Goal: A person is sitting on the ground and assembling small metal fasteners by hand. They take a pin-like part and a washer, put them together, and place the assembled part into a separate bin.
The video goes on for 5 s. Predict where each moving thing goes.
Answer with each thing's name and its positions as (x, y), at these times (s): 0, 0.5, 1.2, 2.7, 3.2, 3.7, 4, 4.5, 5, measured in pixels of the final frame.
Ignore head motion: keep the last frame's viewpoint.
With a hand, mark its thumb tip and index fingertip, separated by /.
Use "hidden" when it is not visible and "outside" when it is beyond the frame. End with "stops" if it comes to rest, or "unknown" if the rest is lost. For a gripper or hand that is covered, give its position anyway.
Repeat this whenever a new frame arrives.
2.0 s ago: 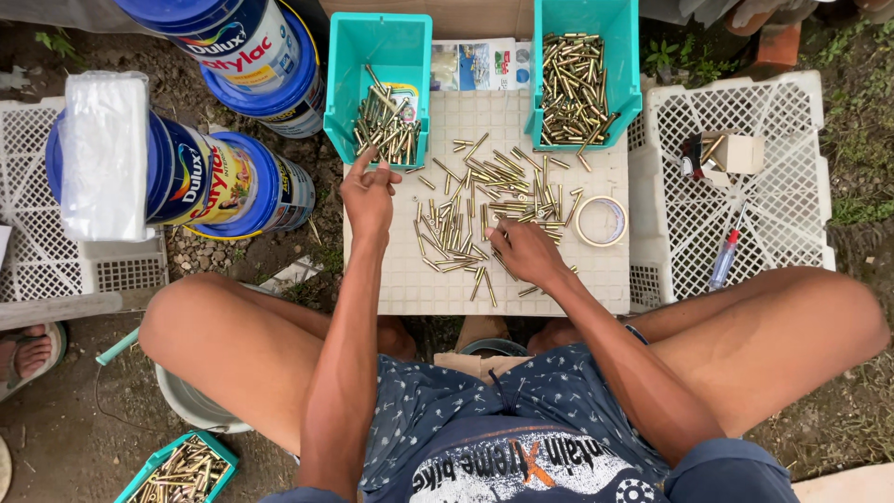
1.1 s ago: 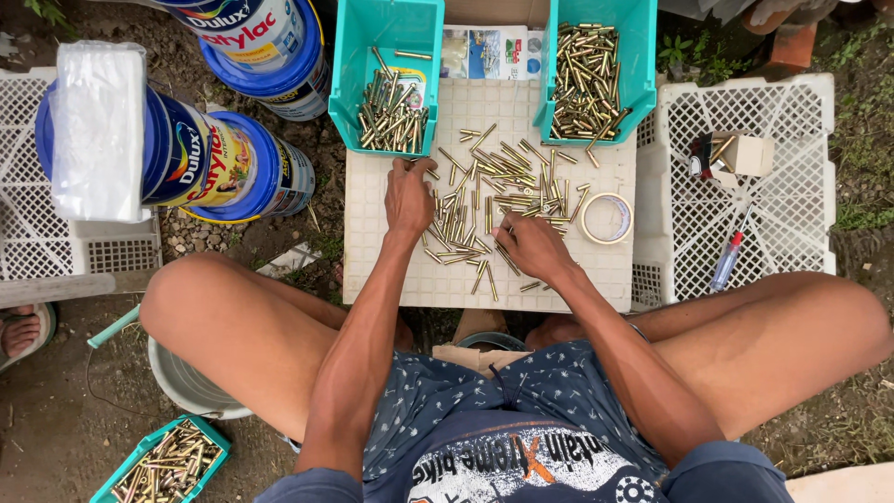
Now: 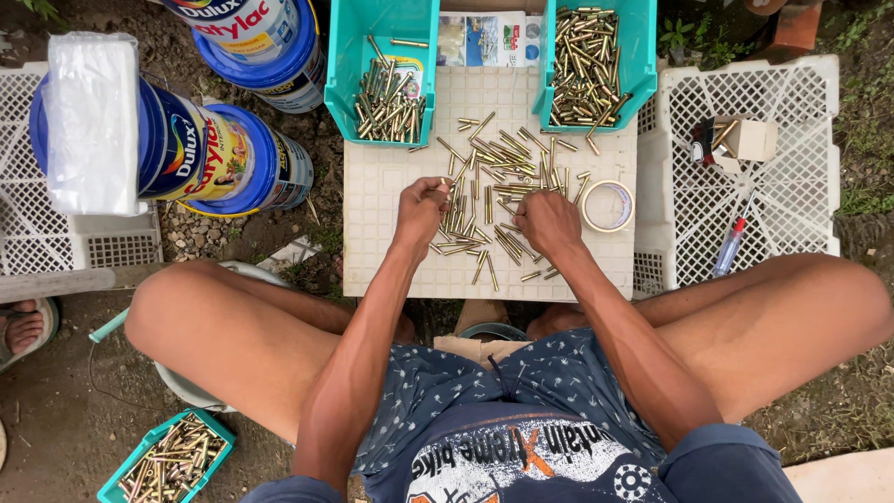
brass metal sleeve fastener: (441, 187) (460, 187) (473, 199) (457, 205) (483, 197) (477, 217) (474, 217) (480, 210) (487, 210)
left hand: (446, 187)/(451, 182) (460, 187)/(468, 181) (469, 204)/(471, 185) (463, 189)/(463, 185) (483, 203)/(481, 196) (478, 203)/(482, 201) (472, 208)/(475, 201) (477, 205)/(474, 194) (478, 205)/(479, 195)
right hand: (522, 221)/(523, 220) (504, 212)/(505, 207) (501, 200)/(494, 196) (513, 202)/(515, 195) (493, 187)/(497, 175) (516, 195)/(516, 197) (525, 227)/(524, 222) (506, 227)/(502, 217) (508, 219)/(501, 204)

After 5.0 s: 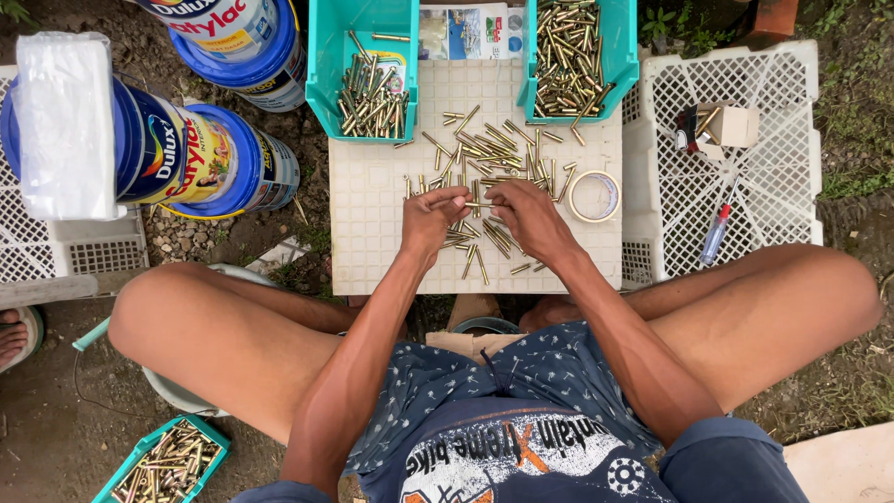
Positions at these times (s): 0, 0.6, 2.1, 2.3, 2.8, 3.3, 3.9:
left hand: (464, 199)/(465, 189) (470, 198)/(477, 198) (473, 205)/(477, 206) (474, 203)/(477, 204) (477, 200)/(476, 202) (472, 197)/(469, 195) (473, 199)/(473, 201)
right hand: (494, 212)/(486, 197) (485, 215)/(490, 189) (484, 214)/(487, 206) (482, 209)/(488, 205) (473, 210)/(477, 200) stops

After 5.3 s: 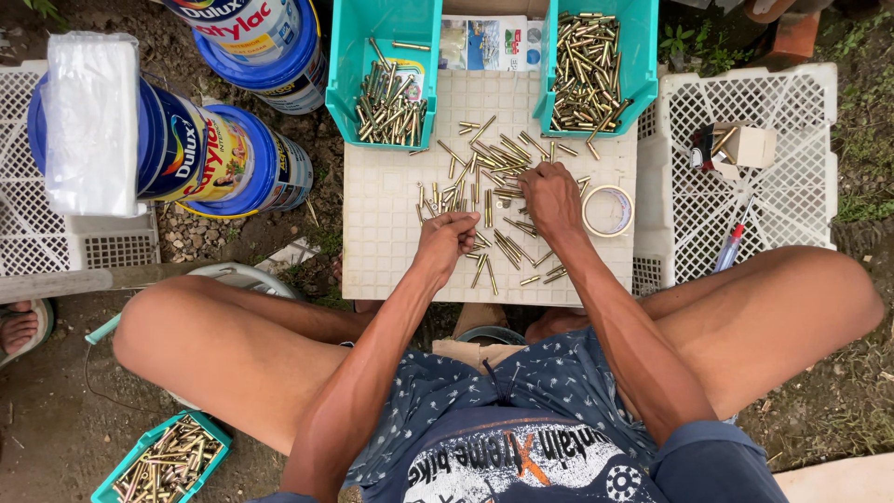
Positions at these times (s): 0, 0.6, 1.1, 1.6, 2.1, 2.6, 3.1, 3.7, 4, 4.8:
left hand: (478, 217)/(476, 218) (480, 208)/(478, 209) (478, 204)/(476, 207) (477, 204)/(478, 210) (479, 206)/(480, 213) (457, 190)/(470, 191) (458, 190)/(464, 201) (458, 188)/(464, 203) (459, 187)/(461, 206) (464, 193)/(463, 207)
right hand: (523, 183)/(522, 182) (487, 209)/(485, 201) (487, 209)/(484, 199) (484, 212)/(482, 201) (486, 203)/(493, 216) (497, 192)/(507, 225) (490, 213)/(503, 206) (487, 211)/(497, 242) (482, 223)/(496, 218) (497, 204)/(493, 233)

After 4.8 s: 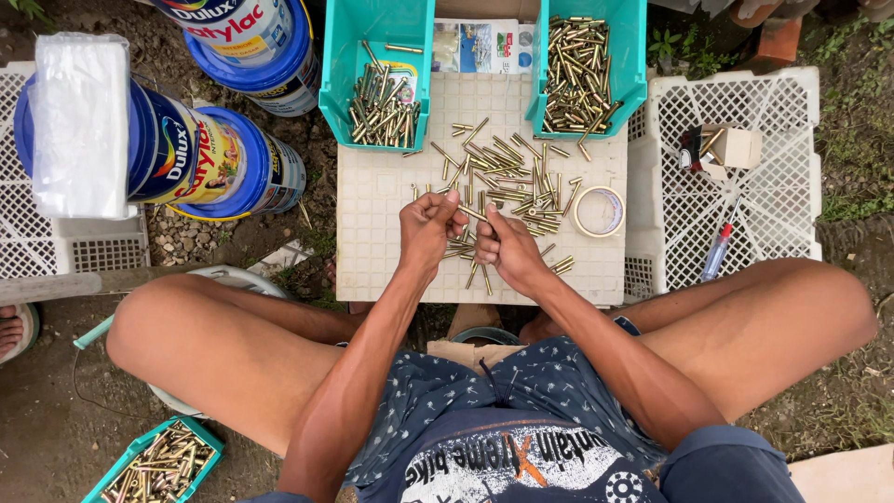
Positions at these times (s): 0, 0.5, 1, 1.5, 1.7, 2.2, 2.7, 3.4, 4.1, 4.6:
brass metal sleeve fastener: hidden hidden hidden hidden hidden hidden hidden hidden (456, 202) (411, 166)
left hand: (457, 192)/(456, 207) (454, 186)/(454, 204) (453, 190)/(457, 199) (456, 193)/(460, 199) (450, 200)/(452, 201) (370, 146)/(366, 133) (432, 214)/(431, 201) (460, 207)/(446, 206) (464, 210)/(458, 209) (421, 178)/(396, 150)
right hand: (490, 204)/(487, 232) (482, 217)/(490, 238) (486, 200)/(493, 233) (488, 196)/(497, 232) (490, 198)/(477, 224) (475, 238)/(476, 241) (501, 214)/(500, 213) (492, 223)/(492, 222) (495, 220)/(493, 217) (457, 252)/(455, 238)

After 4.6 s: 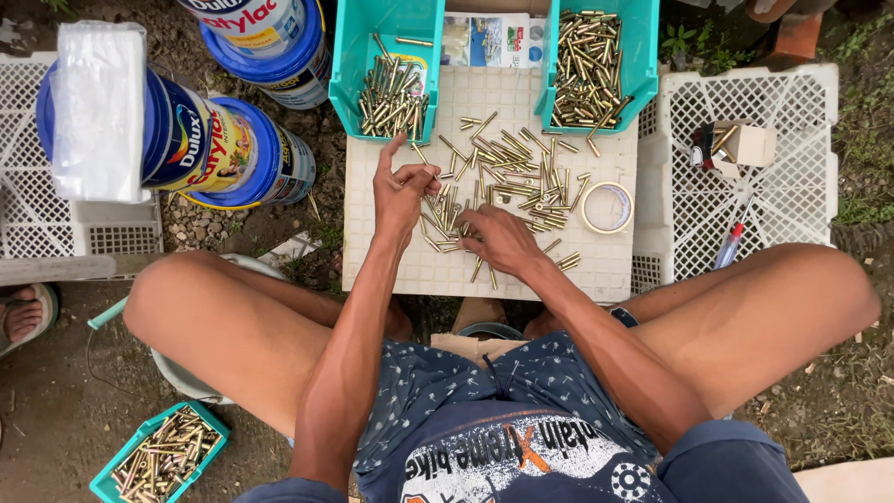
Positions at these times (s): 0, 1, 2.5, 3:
brass metal sleeve fastener: (420, 156) (442, 178) (423, 177) (432, 178)
thin metal pin: (462, 228) (463, 195) hidden hidden
left hand: (430, 169)/(406, 140) (447, 181)/(438, 166) (411, 167)/(408, 165) (416, 168)/(415, 166)
right hand: (463, 244)/(462, 229) (473, 205)/(470, 195) (479, 214)/(472, 210) (472, 253)/(469, 239)

